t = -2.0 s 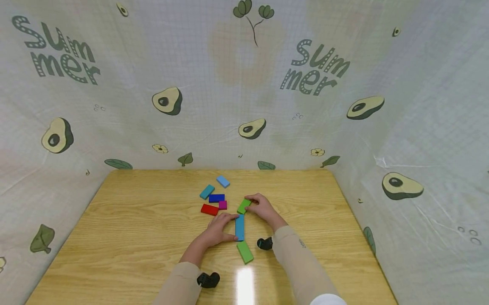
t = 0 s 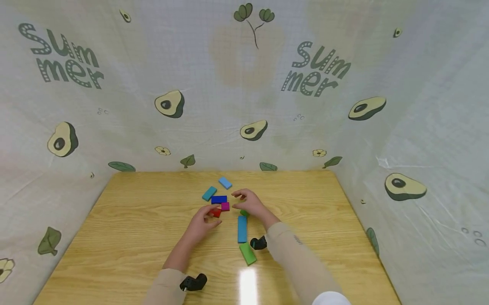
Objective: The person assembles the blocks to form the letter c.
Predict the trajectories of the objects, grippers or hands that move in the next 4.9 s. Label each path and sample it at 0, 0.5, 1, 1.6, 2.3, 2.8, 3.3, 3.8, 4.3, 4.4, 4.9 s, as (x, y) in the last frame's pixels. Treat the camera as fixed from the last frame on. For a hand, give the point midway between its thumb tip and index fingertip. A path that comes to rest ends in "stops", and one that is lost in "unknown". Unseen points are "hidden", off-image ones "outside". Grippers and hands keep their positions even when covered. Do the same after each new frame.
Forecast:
red rectangular block: (215, 213) (215, 213) (211, 210) (210, 210) (211, 210) (221, 207) (235, 205) (248, 204) (259, 201) stops
left hand: (220, 215) (207, 215) (196, 219) (191, 221) (194, 220) (204, 218) (217, 217) (231, 220) (241, 221) stops
right hand: (233, 202) (215, 208) (209, 215) (208, 216) (209, 214) (218, 210) (231, 209) (247, 207) (257, 205) (259, 205) (262, 204)

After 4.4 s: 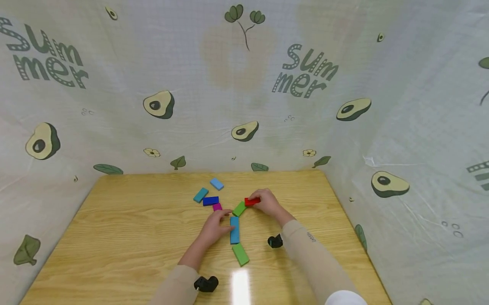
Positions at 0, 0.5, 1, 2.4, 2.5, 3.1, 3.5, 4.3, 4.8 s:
right hand: (251, 205) (254, 204) (255, 204) (254, 204) (254, 204) (252, 202) (247, 198) (223, 201) (212, 204)

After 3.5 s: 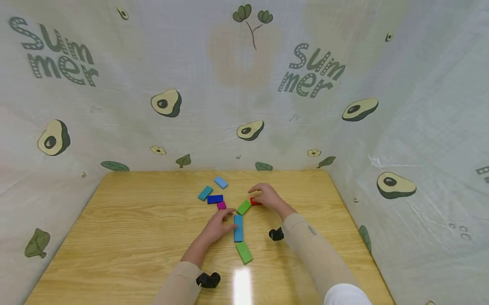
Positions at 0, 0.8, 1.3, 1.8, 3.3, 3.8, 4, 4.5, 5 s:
dark blue rectangular block: (215, 199) (215, 199) (215, 199) (215, 200) (223, 199) (237, 206) (241, 208) (251, 221) (260, 233)
left hand: (237, 220) (217, 215) (205, 215) (196, 220) (197, 220) (210, 225) (216, 227) (231, 233) (237, 241)
right hand: (251, 197) (227, 199) (217, 202) (213, 203) (221, 203) (234, 210) (238, 213) (248, 225) (256, 236)

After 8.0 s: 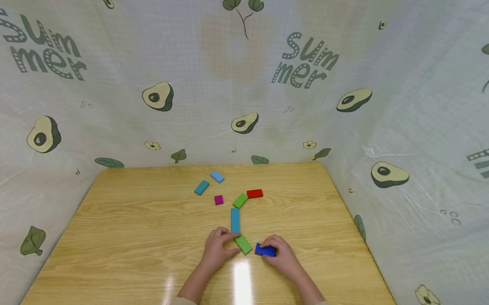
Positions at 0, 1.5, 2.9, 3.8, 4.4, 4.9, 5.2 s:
left hand: (241, 246) (242, 247) (243, 246) (243, 246) (237, 242) (222, 224) (212, 215)
right hand: (262, 256) (260, 257) (259, 257) (259, 256) (261, 248) (253, 222) (239, 207)

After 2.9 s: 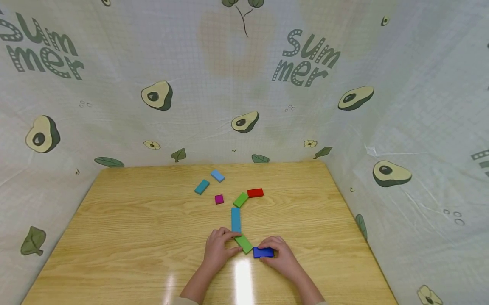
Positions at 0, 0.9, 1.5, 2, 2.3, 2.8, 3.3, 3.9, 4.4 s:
left hand: (243, 246) (243, 245) (238, 241) (222, 224) (212, 215) (196, 209) (186, 209) (179, 213) (177, 215)
right hand: (260, 257) (260, 256) (261, 248) (254, 221) (239, 207) (215, 195) (199, 195) (195, 195) (195, 195)

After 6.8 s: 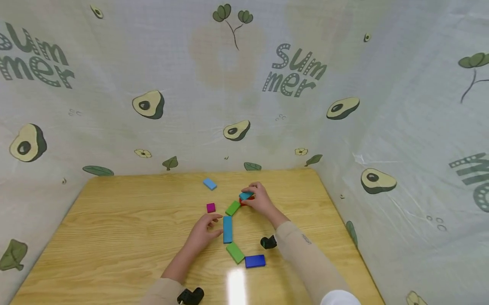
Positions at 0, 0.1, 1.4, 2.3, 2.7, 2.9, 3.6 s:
teal rectangular block: (246, 195) (249, 196) (264, 200) stops
left hand: (223, 227) (226, 229) (230, 237) stops
right hand: (242, 197) (245, 198) (261, 201) (262, 204) stops

